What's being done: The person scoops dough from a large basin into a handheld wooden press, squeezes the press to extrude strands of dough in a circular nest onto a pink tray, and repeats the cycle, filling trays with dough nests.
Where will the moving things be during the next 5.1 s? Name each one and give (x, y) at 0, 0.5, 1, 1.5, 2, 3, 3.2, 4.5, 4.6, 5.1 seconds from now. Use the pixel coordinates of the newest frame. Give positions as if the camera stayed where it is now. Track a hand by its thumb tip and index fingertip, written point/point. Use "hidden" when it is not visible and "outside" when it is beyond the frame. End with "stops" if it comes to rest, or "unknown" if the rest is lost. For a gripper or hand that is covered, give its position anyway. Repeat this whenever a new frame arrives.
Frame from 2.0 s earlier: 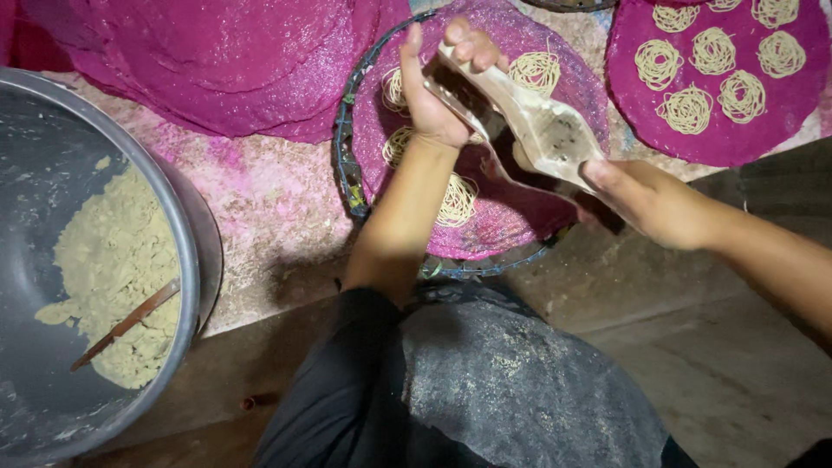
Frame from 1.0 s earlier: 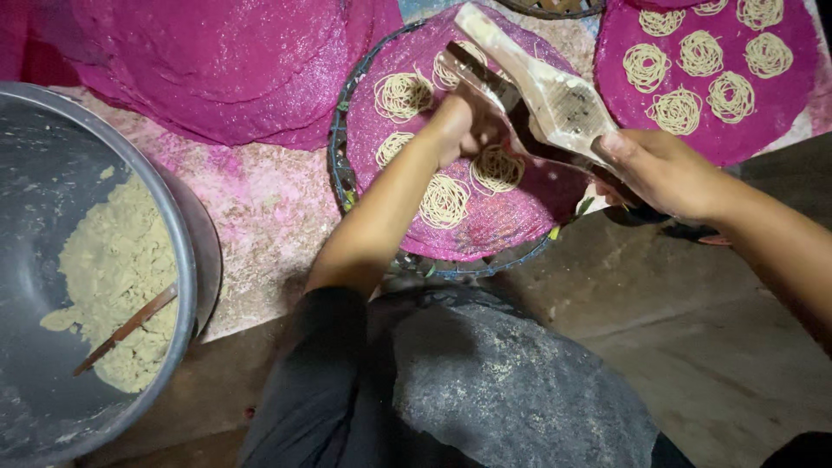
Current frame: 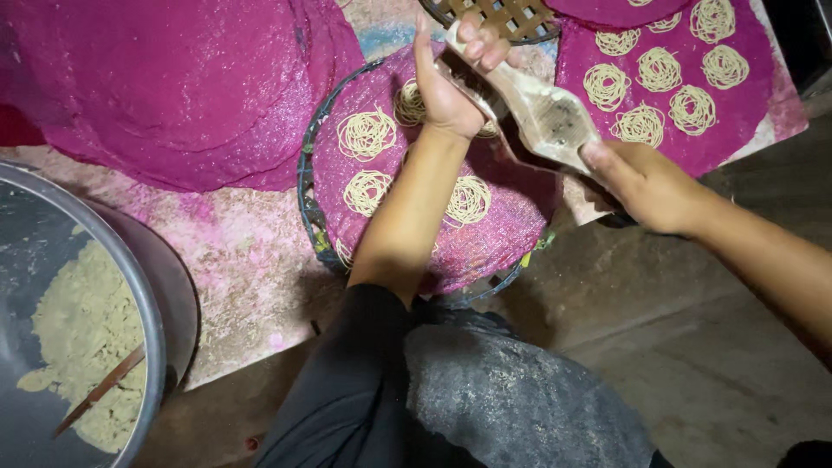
wooden dough press: (543, 120) (549, 116) (578, 103) (612, 126) (542, 184) (559, 171) (567, 159) (644, 207) (647, 206) (634, 181)
left hand: (423, 17)/(461, 43) (430, 20)/(469, 43) (496, 47)/(530, 84) (492, 113)/(490, 83) (424, 84)/(458, 117) (457, 93)/(504, 114) (488, 118)/(517, 153) (428, 204)/(423, 202) (423, 197)/(422, 194) (305, 191)/(293, 165)
right hand: (595, 144)/(593, 178) (601, 141)/(605, 189) (630, 126)/(625, 169) (652, 159)/(630, 198) (592, 215)/(599, 240) (613, 196)/(612, 225) (619, 192)/(615, 219) (659, 278)/(602, 252) (659, 275)/(601, 251) (631, 250)/(609, 228)

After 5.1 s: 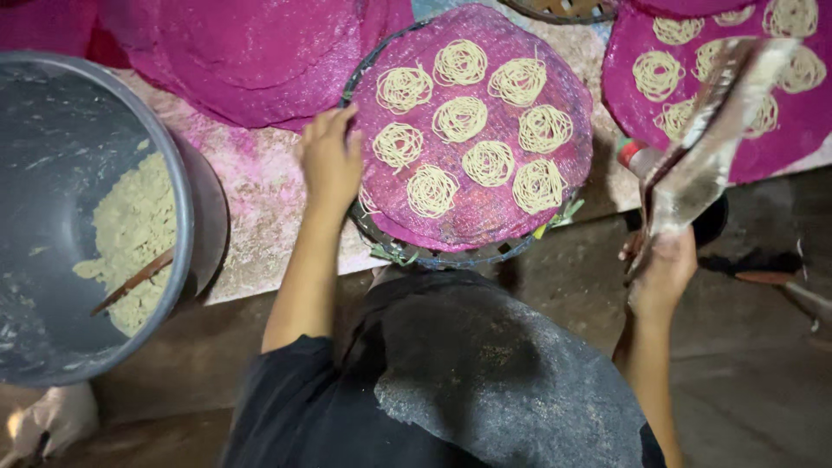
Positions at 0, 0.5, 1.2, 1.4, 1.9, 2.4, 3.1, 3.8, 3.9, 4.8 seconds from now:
wooden dough press: (689, 169) (476, 5) (241, 54) stops
pink mesh sheet with dough nests: (471, 130) (471, 130) (471, 130) (471, 130) (466, 126) (464, 121) (510, 28) outside stops
left hand: (360, 135)/(354, 109) (363, 171)/(357, 157) (376, 157)/(359, 131) (376, 137)/(360, 118) (369, 121)/(358, 120) (375, 121)/(353, 100) (396, 14)/outside outside outside (382, 183)/(366, 143)
right hand: (673, 238)/(653, 218) (470, 84)/(497, 45) (439, 22)/outside (574, 63)/(598, 61) (562, 94)/(583, 83) (556, 78)/(576, 76) outside outside outside (520, 140)/(569, 115)

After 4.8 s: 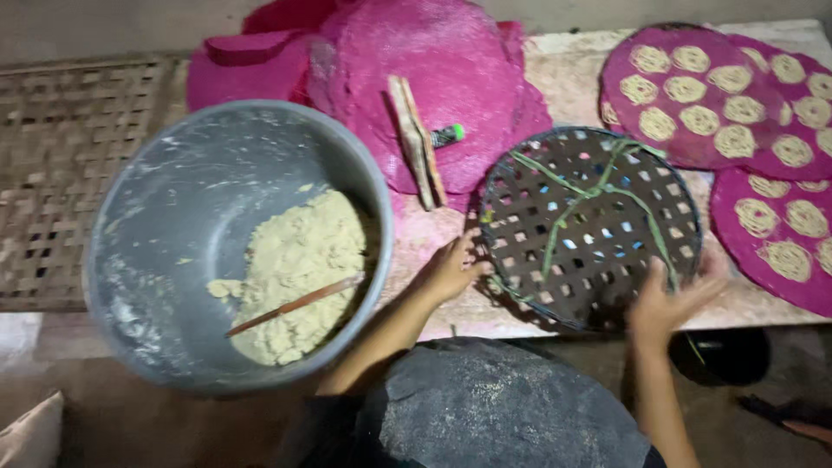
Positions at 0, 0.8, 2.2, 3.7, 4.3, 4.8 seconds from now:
wooden dough press: (419, 143) (587, 116) (642, 238) (155, 268) (170, 273) (150, 289)
round pink mesh sheet: (426, 85) (426, 85) (610, 216) (436, 222) stops
left hand: (487, 268)/(476, 231) (456, 173)/(455, 146) (606, 281)/(603, 201) (214, 271)/(192, 256) (205, 275)/(170, 259) (193, 282)/(137, 263)
right hand: (647, 255)/(697, 242) (573, 187)/(590, 152) (662, 303)/(653, 280) (235, 238)/(216, 212) (254, 267)/(200, 265) (342, 237)/(320, 230)

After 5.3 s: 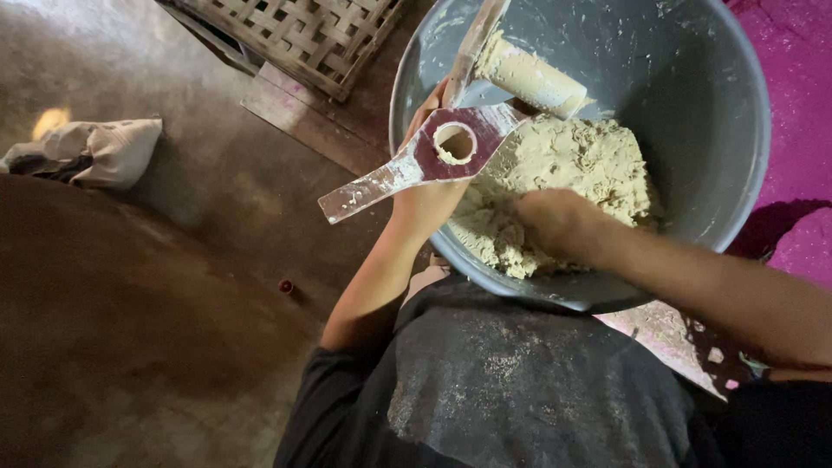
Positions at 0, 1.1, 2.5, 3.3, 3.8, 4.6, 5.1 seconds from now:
wooden dough press: (455, 130) (505, 143) (505, 141) (474, 77) (581, 161) (578, 177) outside
brown wooden spatula: hidden (597, 181) (542, 176) (541, 164) (578, 232) stops
left hand: (487, 143)/(460, 92) (492, 171)/(498, 138) (508, 163)/(524, 107) (488, 108)/(494, 34) (530, 210)/(534, 213) (547, 182)/(578, 157) outside
right hand: (530, 221)/(517, 213) (661, 189)/(644, 174) (597, 197)/(583, 182) (546, 191)/(548, 148) (656, 164)/(704, 69) (641, 245)/(726, 102) outside/(730, 327)

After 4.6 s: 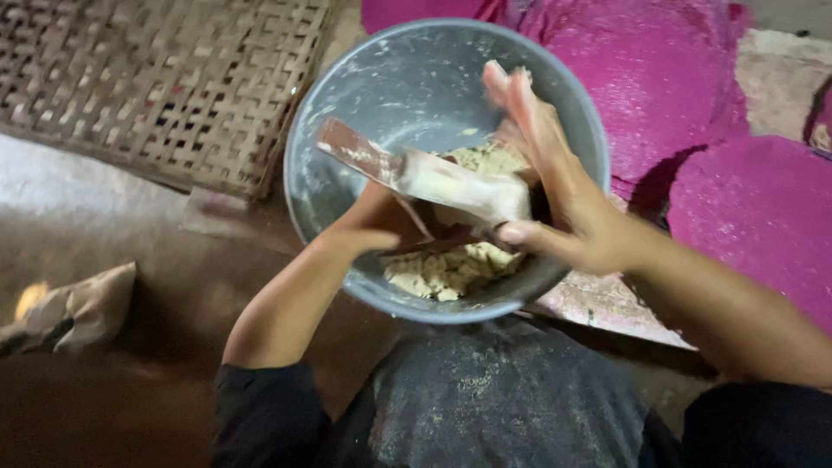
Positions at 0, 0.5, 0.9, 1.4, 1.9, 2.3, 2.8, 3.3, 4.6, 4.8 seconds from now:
wooden dough press: (455, 198) (736, 234) outside (828, 244) (792, 233) (782, 227) (805, 225) outside outside outside
small clump of dough strands: hidden hidden hidden hidden (713, 235) (713, 235) (713, 235) (713, 235) (679, 267) (704, 226)
left hand: (447, 208)/(465, 180) (661, 90)/(720, 25) outside (737, 154)/(773, 121) (682, 137)/(719, 132) (673, 129)/(709, 129) (676, 111)/(760, 103) (801, 102)/outside (654, 270)/(671, 257) (680, 226)/(690, 212)
right hand: (505, 235)/(501, 114) (799, 306)/(660, 277) outside outside outside/(812, 303) outside/(793, 295) outside/(799, 301) outside/(831, 297) outside outside

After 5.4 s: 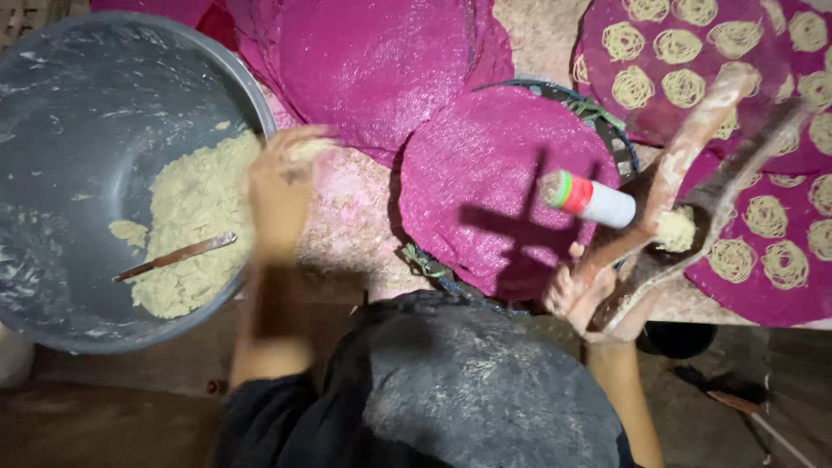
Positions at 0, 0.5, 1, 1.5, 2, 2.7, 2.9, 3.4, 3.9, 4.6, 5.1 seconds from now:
wooden dough press: (663, 227) (603, 195) (615, 198) (606, 193) (548, 186) (479, 179) (500, 162) (501, 154) (497, 160) (509, 162) (508, 113)
left hand: (324, 171)/(323, 154) (517, 256)/(546, 215) (535, 264)/(547, 259) (513, 253)/(511, 236) (361, 98)/(447, 69) (370, 92)/(397, 105) (385, 78)/(410, 91) (380, 65)/(409, 80) (429, 141)/(462, 156) (380, 57)/(439, 60) (401, 31)/(427, 53)
right hand: (668, 273)/(572, 239) (591, 245)/(505, 244) (590, 246)/(502, 247) (599, 240)/(506, 240) (617, 213)/(547, 218) (527, 200)/(532, 244) (540, 183)/(559, 216) (548, 176)/(557, 202) (540, 181)/(539, 203) (569, 169)/(548, 218) (550, 127)/(567, 173)

